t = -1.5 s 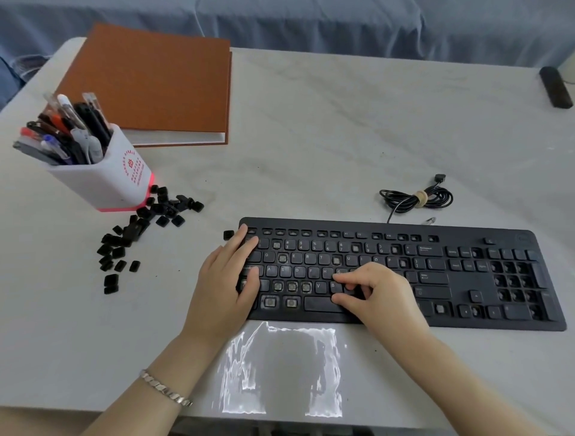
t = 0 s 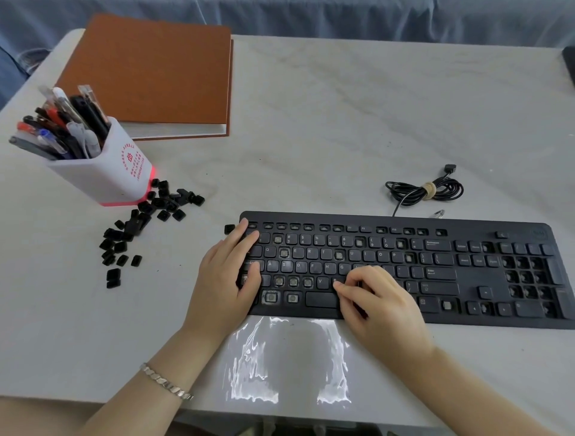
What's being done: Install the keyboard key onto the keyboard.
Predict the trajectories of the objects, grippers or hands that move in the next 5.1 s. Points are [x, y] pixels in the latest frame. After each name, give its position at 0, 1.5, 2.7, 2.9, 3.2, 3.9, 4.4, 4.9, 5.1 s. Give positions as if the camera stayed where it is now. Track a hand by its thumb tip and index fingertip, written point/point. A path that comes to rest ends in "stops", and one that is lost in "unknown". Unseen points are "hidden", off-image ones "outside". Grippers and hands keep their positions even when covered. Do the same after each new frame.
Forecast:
black square keycap: hidden hidden [375, 277] [371, 283] [416, 291] outside [534, 277] stops
left hand: [255, 260]/[258, 232] [256, 261]/[258, 233] [257, 260]/[258, 232] [257, 260]/[257, 231] [270, 254]/[260, 235] [388, 263]/[371, 235] stops
right hand: [343, 281]/[342, 288] [353, 289]/[334, 282] [363, 284]/[360, 258] [363, 289]/[358, 267] [405, 300]/[410, 288] [559, 292]/[564, 275] [529, 284]/[515, 266] [532, 287]/[525, 277] [533, 295]/[525, 285]

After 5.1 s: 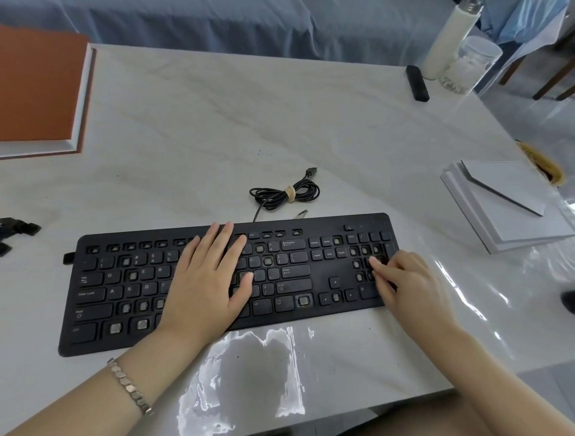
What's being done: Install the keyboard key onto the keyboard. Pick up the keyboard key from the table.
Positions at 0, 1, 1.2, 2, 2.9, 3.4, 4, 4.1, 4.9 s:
black square keycap: [68, 258] [68, 258] [68, 258] [56, 263] [63, 294] [137, 296] [149, 307] [153, 306] [180, 304]
black square keycap: outside outside outside outside [14, 302] [72, 308] [91, 316] [91, 314] [119, 307]
left hand: [248, 269]/[239, 241] [224, 277]/[230, 247] [121, 284]/[134, 255] outside [13, 286]/[50, 280] [80, 306]/[93, 288] [103, 318]/[107, 297] [106, 317]/[106, 296] [122, 309]/[127, 299]
right hand: [378, 276]/[371, 269] [287, 272]/[274, 262] [185, 271]/[172, 264] [80, 260]/[54, 266] [64, 314]/[40, 283] [136, 304]/[124, 286] [151, 315]/[139, 299] [159, 312]/[147, 299] [176, 316]/[177, 292]

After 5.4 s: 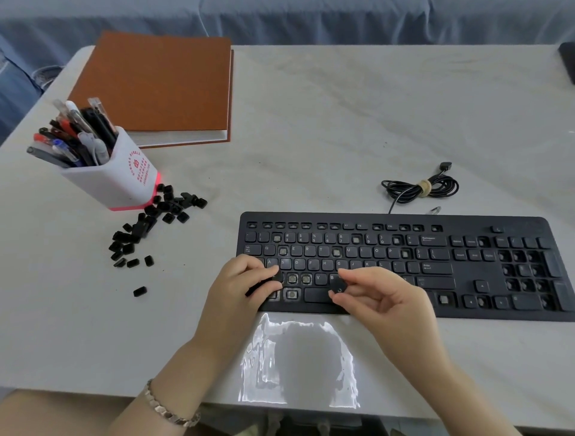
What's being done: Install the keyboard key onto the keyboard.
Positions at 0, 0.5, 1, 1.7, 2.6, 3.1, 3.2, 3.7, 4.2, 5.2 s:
black square keycap: [338, 284] [350, 287] [364, 291] [362, 293] [353, 276] [339, 273] [337, 269] [307, 279] stops
left hand: [276, 280]/[281, 270] [272, 279]/[279, 265] [274, 280]/[280, 265] [277, 277]/[279, 269] [276, 281]/[279, 276] [271, 280]/[274, 252] [272, 280]/[271, 247] stops
right hand: [329, 301]/[330, 276] [340, 301]/[344, 276] [351, 300]/[355, 278] [350, 300]/[353, 281] [343, 285]/[345, 264] [326, 281]/[330, 264] [326, 277]/[328, 258] [302, 283]/[298, 267] [303, 281]/[301, 260] [312, 281]/[304, 276]

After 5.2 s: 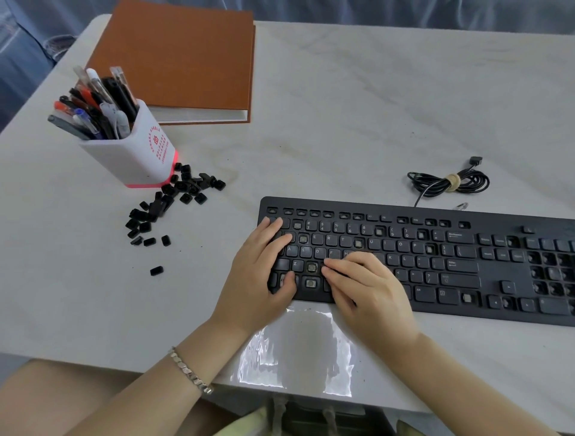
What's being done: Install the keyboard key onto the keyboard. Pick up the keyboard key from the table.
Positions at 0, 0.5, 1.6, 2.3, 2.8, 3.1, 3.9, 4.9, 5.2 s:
small black keycap: [149, 242] [149, 242] [149, 242] [149, 242] [149, 242] [149, 242] [137, 257] [228, 230] [275, 240]
small black keycap: [165, 240] [165, 240] [165, 240] [165, 240] [165, 240] [165, 240] [156, 246] [281, 238] [339, 268]
left hand: [289, 267]/[289, 235] [290, 267]/[288, 235] [291, 268]/[291, 231] [290, 268]/[290, 231] [291, 267]/[291, 232] [285, 265]/[288, 237] [143, 258]/[144, 252] [234, 240]/[225, 219] [282, 251]/[277, 236]
right hand: [333, 272]/[323, 266] [336, 267]/[326, 262] [339, 272]/[328, 266] [341, 276]/[326, 263] [334, 279]/[322, 268] [327, 268]/[321, 269] [156, 243]/[146, 231] [278, 233]/[271, 235] [322, 258]/[309, 250]

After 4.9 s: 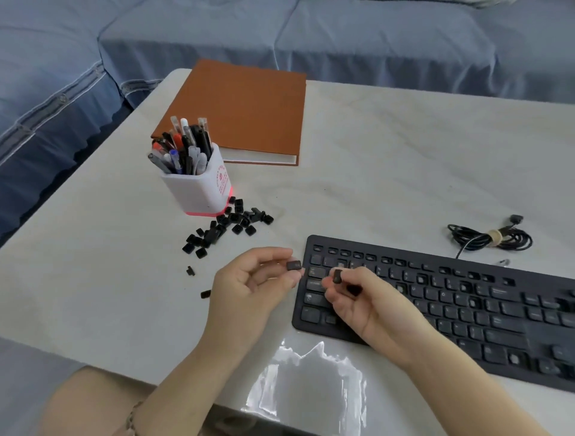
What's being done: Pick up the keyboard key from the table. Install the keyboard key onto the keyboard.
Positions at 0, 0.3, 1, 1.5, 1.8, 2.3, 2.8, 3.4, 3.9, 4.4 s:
small black keycap: [294, 265] [339, 279] [384, 295] [426, 289] [432, 275] [397, 253] [390, 258] stops
small black keycap: [337, 277] [395, 313] hidden hidden hidden hidden hidden hidden hidden [419, 262]
left hand: [296, 274]/[293, 255] [340, 290]/[341, 276] [373, 315]/[385, 305] [341, 265]/[332, 239] [330, 260]/[328, 234] [333, 260]/[332, 236] [330, 260]/[331, 235] stops
right hand: [333, 272]/[328, 274] [375, 301]/[366, 292] [377, 294]/[376, 289] [424, 288]/[415, 279] [430, 273]/[424, 264] [395, 256]/[394, 248] [393, 259]/[387, 252] [395, 277]/[400, 275] [407, 263]/[389, 247] [419, 261]/[405, 253]

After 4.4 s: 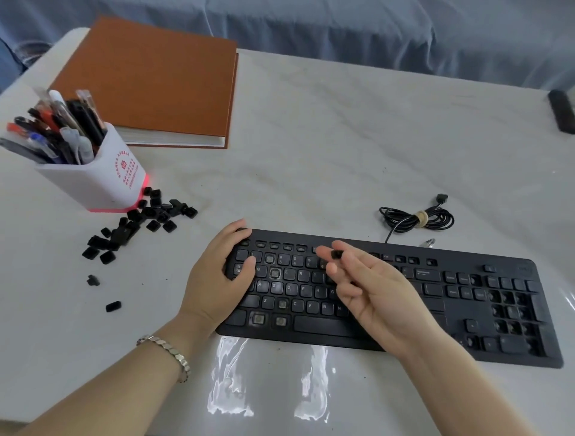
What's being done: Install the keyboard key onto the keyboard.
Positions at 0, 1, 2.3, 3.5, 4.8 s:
small black keycap: [337, 254] [340, 268] [352, 279] [442, 253] [404, 259]
left hand: [252, 258]/[256, 230] [250, 256]/[253, 232] [251, 256]/[255, 231] [306, 261]/[291, 237] [303, 260]/[290, 236]
right hand: [339, 253]/[326, 244] [340, 258]/[330, 259] [352, 282]/[344, 273] [431, 252]/[436, 244] [401, 270]/[394, 256]

